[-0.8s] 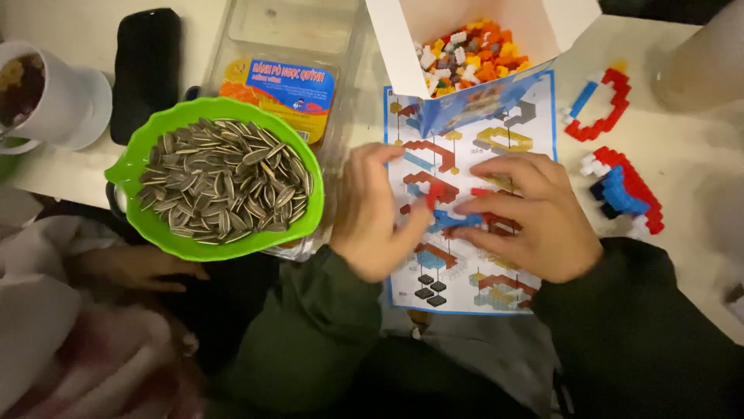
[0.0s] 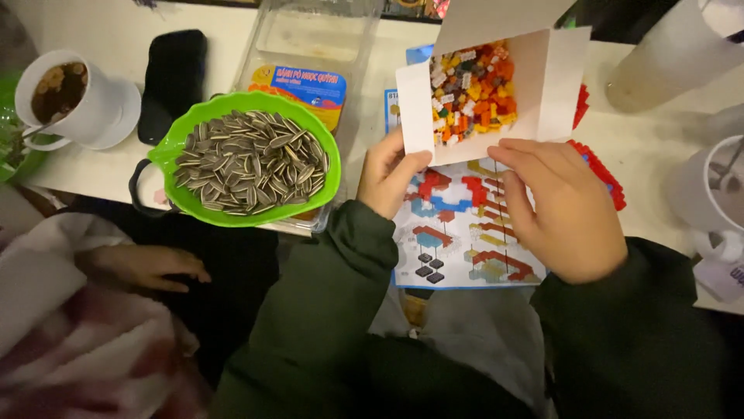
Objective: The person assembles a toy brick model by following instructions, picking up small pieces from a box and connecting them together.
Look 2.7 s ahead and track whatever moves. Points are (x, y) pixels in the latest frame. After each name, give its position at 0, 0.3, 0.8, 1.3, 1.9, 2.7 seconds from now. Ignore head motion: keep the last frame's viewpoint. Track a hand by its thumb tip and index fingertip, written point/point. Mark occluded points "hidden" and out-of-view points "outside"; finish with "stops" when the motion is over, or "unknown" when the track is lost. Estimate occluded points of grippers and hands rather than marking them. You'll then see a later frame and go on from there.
white cardboard box of toy bricks: (488, 91) (488, 92) (484, 87) (486, 86) (480, 81) (476, 73)
right hand: (510, 178)/(495, 149) (537, 150)/(521, 129) (450, 110)/(450, 51) (470, 79)/(458, 64) (447, 53)/(449, 71) (446, 56)/(440, 68)

